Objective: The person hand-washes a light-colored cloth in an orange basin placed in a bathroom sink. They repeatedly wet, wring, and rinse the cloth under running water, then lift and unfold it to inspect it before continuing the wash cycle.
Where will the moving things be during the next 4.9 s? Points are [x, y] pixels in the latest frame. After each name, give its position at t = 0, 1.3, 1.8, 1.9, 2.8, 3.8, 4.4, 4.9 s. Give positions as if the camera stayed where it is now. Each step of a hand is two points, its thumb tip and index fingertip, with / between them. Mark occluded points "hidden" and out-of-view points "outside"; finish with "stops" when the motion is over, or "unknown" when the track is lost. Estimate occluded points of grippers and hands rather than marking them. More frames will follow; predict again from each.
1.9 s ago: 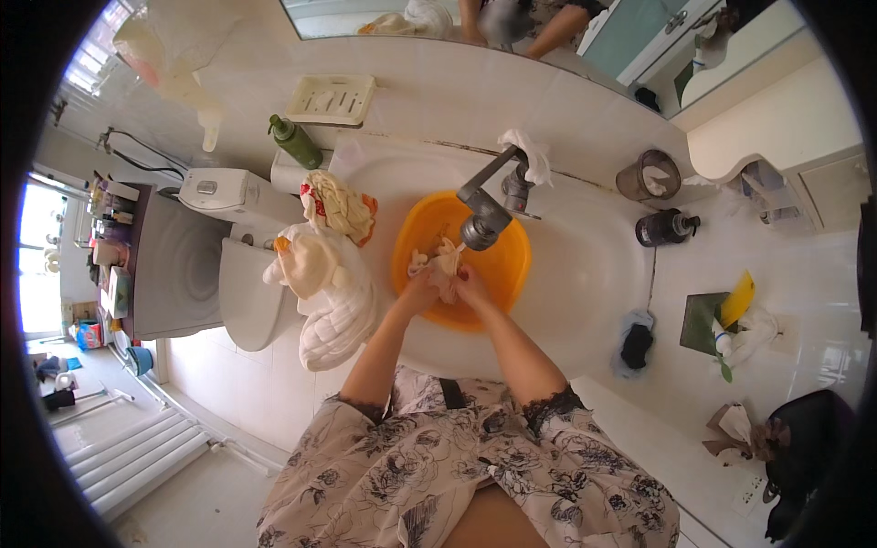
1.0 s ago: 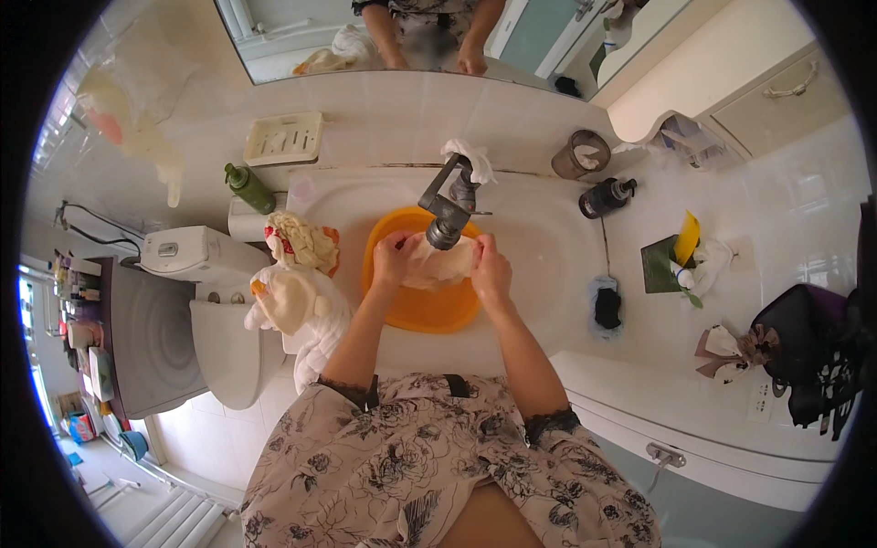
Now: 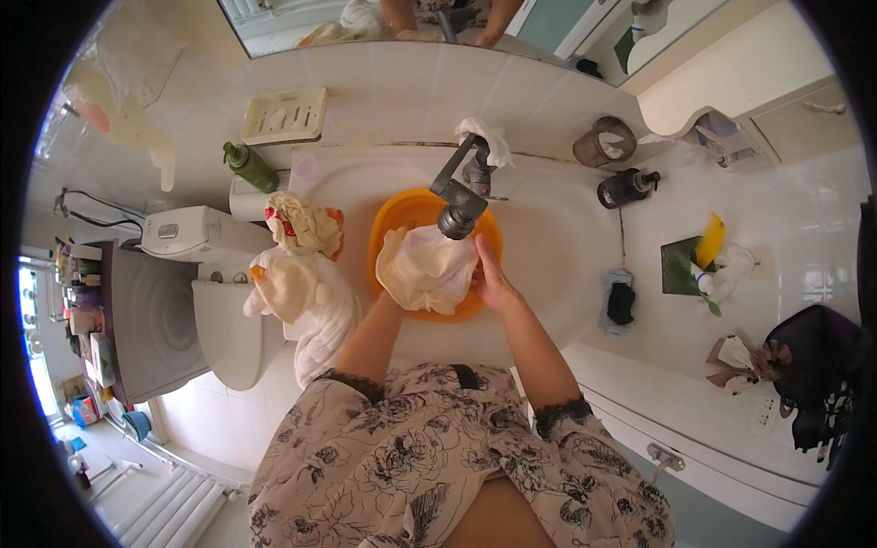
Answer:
small cream cloth with blue print: [426, 269] [420, 249] [432, 236] [427, 236] [440, 251] [425, 246] [442, 263] [472, 298]
left hand: [461, 255]/[461, 235] [400, 251]/[407, 252] [429, 271]/[406, 238] [431, 275]/[409, 242] [455, 283]/[435, 231] [426, 226]/[421, 231] [415, 248]/[414, 246] [362, 249]/[359, 232]
right hand: [478, 238]/[464, 245] [451, 283]/[439, 261] [424, 271]/[432, 236] [426, 274]/[429, 241] [454, 230]/[446, 234] [434, 213]/[419, 220] [461, 238]/[460, 247] [485, 271]/[492, 259]

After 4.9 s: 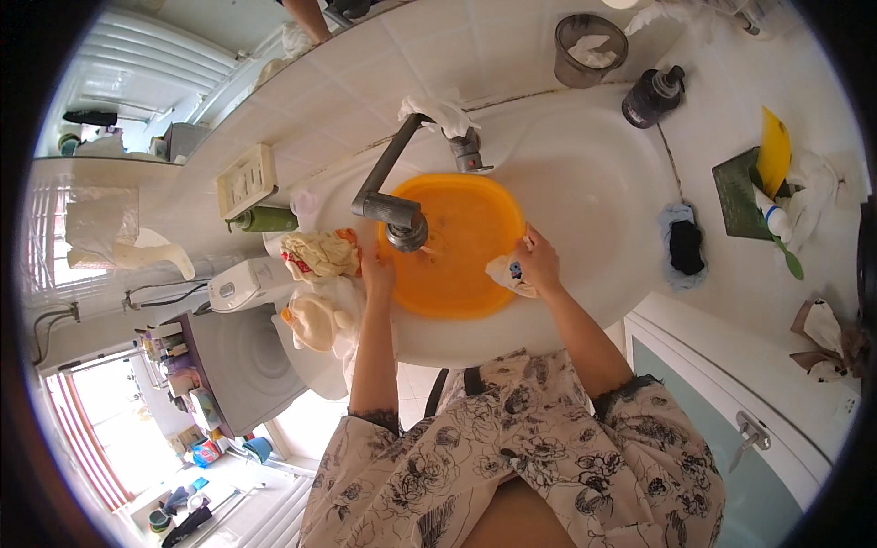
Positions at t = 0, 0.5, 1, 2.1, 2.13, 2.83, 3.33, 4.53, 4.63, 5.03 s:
small cream cloth with blue print: [511, 274] [525, 265] [528, 258] [529, 263] [525, 263] [537, 259] [504, 258] [445, 229] [443, 233] [418, 246]
pale yellow garment with orange trim: [321, 255] [321, 255] [321, 255] [381, 235] [375, 238] [391, 244] [476, 240] stops
orange plastic basin: [451, 245] [462, 249] [472, 241] stops
left hand: [385, 255]/[379, 240] [389, 264]/[387, 245] [411, 260]/[409, 249] [376, 233]/[364, 215] [378, 233]/[367, 216] [372, 244]/[360, 220] [468, 238]/[463, 219] [408, 221]/[434, 207] [410, 222]/[436, 206] [385, 244]/[396, 235]
right hand: [517, 241]/[525, 225] [535, 232]/[538, 218] [536, 225]/[541, 207] [540, 231]/[545, 216] [540, 232]/[545, 217] [551, 233]/[558, 218] [519, 241]/[525, 221] [490, 234]/[506, 214] [472, 231]/[482, 217] [442, 229]/[435, 225]

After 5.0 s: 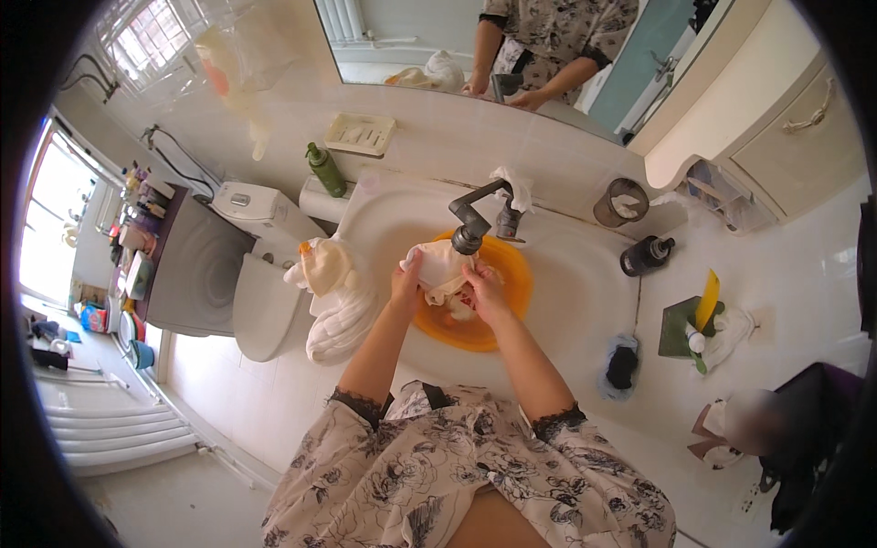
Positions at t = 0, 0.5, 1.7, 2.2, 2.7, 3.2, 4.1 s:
small cream cloth with blue print: [438, 267] [434, 284] [467, 280] [460, 280] [440, 281] [423, 257] [437, 273]
left hand: [418, 250]/[425, 251] [412, 269]/[413, 272] [439, 258]/[444, 252] [429, 234]/[436, 245] [441, 250]/[434, 243] [416, 215]/[404, 216] [385, 260]/[398, 256]
right hand: [464, 265]/[459, 260] [448, 255]/[436, 252] [504, 261]/[499, 259] [493, 265]/[493, 262] [430, 305]/[431, 281] [439, 299]/[444, 287] [482, 293]/[480, 288]

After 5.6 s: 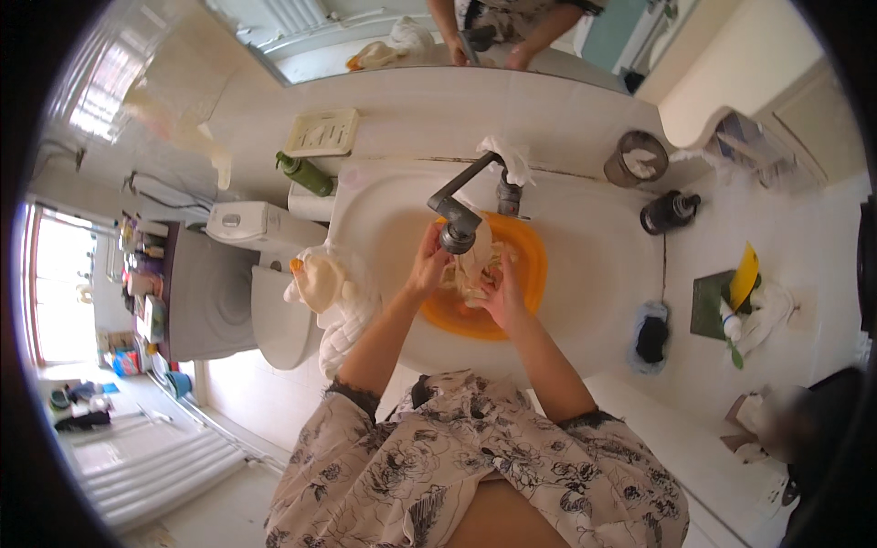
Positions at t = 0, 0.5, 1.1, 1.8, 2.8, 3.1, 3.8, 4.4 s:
small cream cloth with blue print: [473, 264] [455, 287] [483, 258] [461, 255] [483, 293] [408, 310] [329, 303] [322, 303]
left hand: [451, 245]/[452, 232] [438, 245]/[449, 242] [485, 262]/[482, 249] [458, 235]/[456, 233] [474, 268]/[483, 274] [372, 276]/[387, 272] [349, 303]/[337, 278] [348, 313]/[334, 283]
right hand: [497, 257]/[482, 254] [444, 263]/[452, 242] [500, 243]/[467, 238] [463, 224]/[449, 228] [510, 276]/[512, 281] [446, 298]/[456, 279] [372, 305]/[386, 286] [366, 298]/[382, 282]

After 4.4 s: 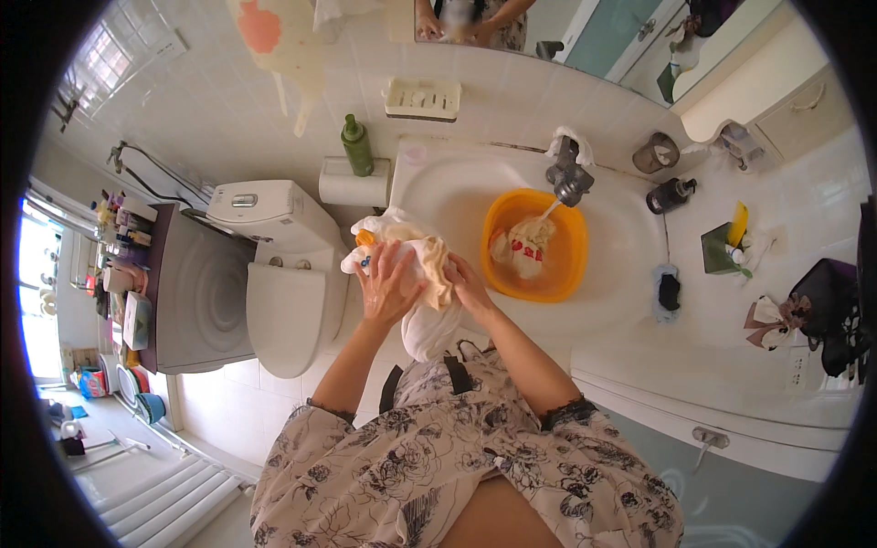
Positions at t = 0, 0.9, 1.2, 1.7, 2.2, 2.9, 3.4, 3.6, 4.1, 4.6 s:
pale yellow garment with orange trim: [525, 245] [525, 245] [522, 244] [515, 251] [540, 244] [643, 172] [583, 237] [543, 263] [511, 276] [531, 259]
left hand: [423, 283]/[409, 251] [489, 280]/[494, 266] [516, 275]/[519, 244] [510, 283]/[512, 244] [536, 252]/[530, 243] [636, 125]/[641, 130] [600, 227]/[585, 212] [541, 255]/[532, 242] [516, 256]/[507, 247] [551, 246]/[536, 216]
right hand: [444, 265]/[446, 254] [522, 270]/[530, 258] [517, 284]/[527, 248] [520, 281]/[524, 248] [572, 235]/[563, 229] [739, 157]/[733, 155] [627, 199]/[627, 198] [566, 234]/[566, 223] [526, 258]/[522, 247] [538, 230]/[541, 219]

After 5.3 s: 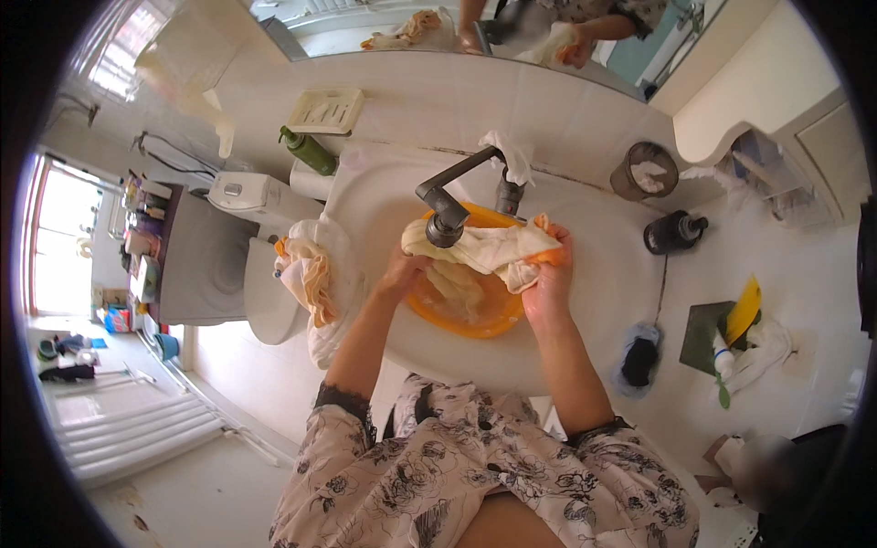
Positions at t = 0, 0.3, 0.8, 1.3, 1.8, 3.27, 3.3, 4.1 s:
pale yellow garment with orange trim: [482, 251] [424, 251] [433, 266] [452, 267] [455, 262] [498, 323] [498, 325] [510, 334]
orange plastic basin: [469, 271] [469, 271] [469, 271] [469, 271] [469, 271] [467, 276] [466, 278] [462, 299]
left hand: [437, 258]/[434, 227] [425, 261]/[410, 224] [422, 276]/[408, 236] [447, 249]/[455, 227] [457, 253]/[458, 237] [411, 279]/[402, 267] [410, 281]/[402, 269] [400, 294]/[402, 282]
right hand: [531, 241]/[540, 232] [472, 261]/[463, 257] [471, 251]/[446, 246] [468, 245]/[442, 242] [476, 232]/[455, 229] [526, 302]/[524, 301] [527, 303]/[525, 302] [541, 310]/[528, 313]

